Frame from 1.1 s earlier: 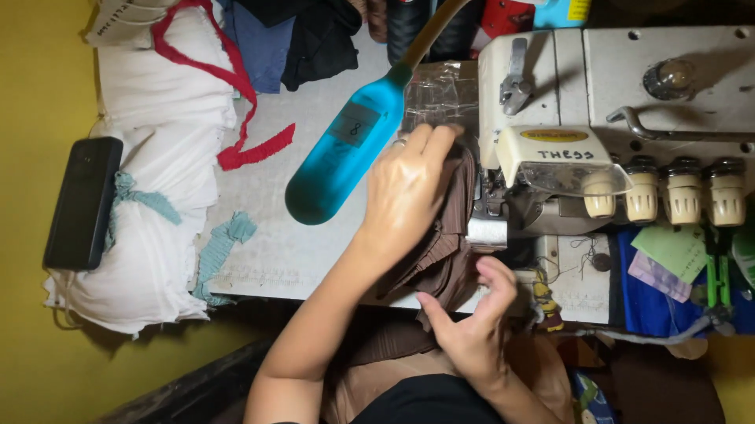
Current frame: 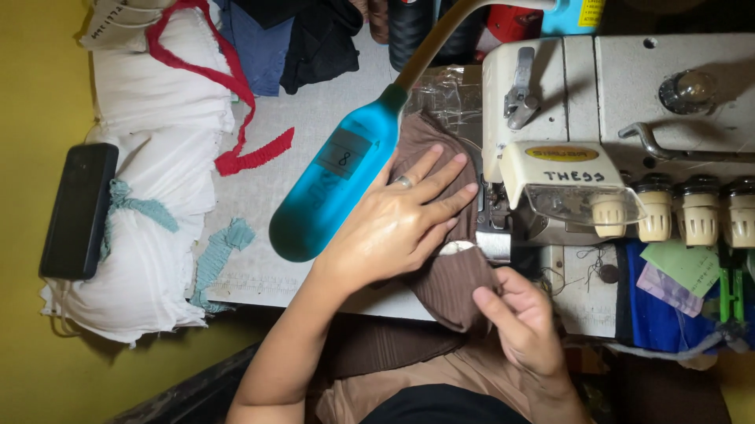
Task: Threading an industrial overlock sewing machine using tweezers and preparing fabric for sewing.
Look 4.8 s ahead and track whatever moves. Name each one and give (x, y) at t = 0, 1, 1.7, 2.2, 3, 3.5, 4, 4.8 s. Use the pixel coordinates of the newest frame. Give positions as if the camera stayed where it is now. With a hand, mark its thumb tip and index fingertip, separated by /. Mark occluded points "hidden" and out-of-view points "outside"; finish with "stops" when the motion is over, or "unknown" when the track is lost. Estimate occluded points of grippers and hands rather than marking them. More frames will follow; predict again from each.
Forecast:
brown ribbed fabric garment: (446, 230) (442, 223) (443, 224) (437, 204) (438, 214) (430, 200) (438, 216) (443, 215)
left hand: (449, 222)/(474, 188) (480, 173)/(489, 145) (475, 177)/(493, 151) (465, 338)/(480, 323) (494, 365)/(475, 329) (500, 285)/(500, 240) (453, 350)/(470, 331) (443, 331)/(446, 332)
right hand: (480, 292)/(473, 284) (492, 292)/(488, 280) (487, 290)/(494, 280) (496, 291)/(487, 277) (494, 339)/(467, 302) (467, 317)/(466, 301) (473, 328)/(480, 311) (481, 323)/(475, 296)

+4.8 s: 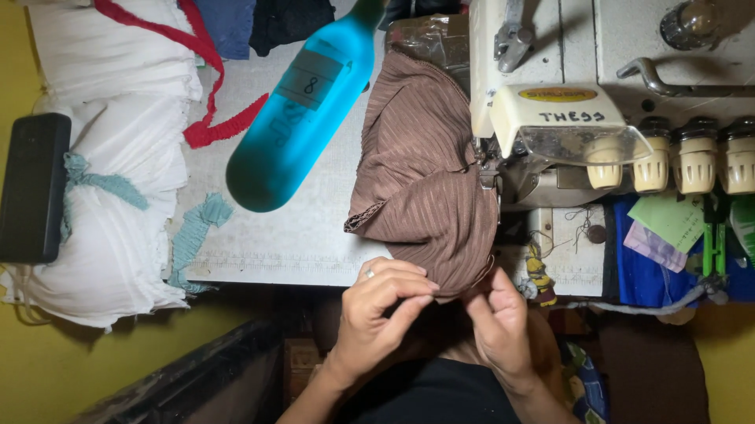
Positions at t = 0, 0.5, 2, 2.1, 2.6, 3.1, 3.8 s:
brown ribbed fabric garment: (427, 177) (426, 178) (424, 185) (425, 184) (426, 177) (426, 162) (433, 138)
left hand: (429, 294)/(432, 295) (446, 307)/(453, 298) (445, 335)/(451, 325) (447, 333)/(454, 322) (450, 316)/(466, 291) (469, 253)/(470, 203) (465, 155)/(428, 91)
right hand: (468, 286)/(462, 260) (498, 289)/(457, 263) (464, 325)/(469, 290) (468, 327)/(473, 288) (467, 319)/(495, 274) (469, 304)/(478, 282) (487, 217)/(481, 193)

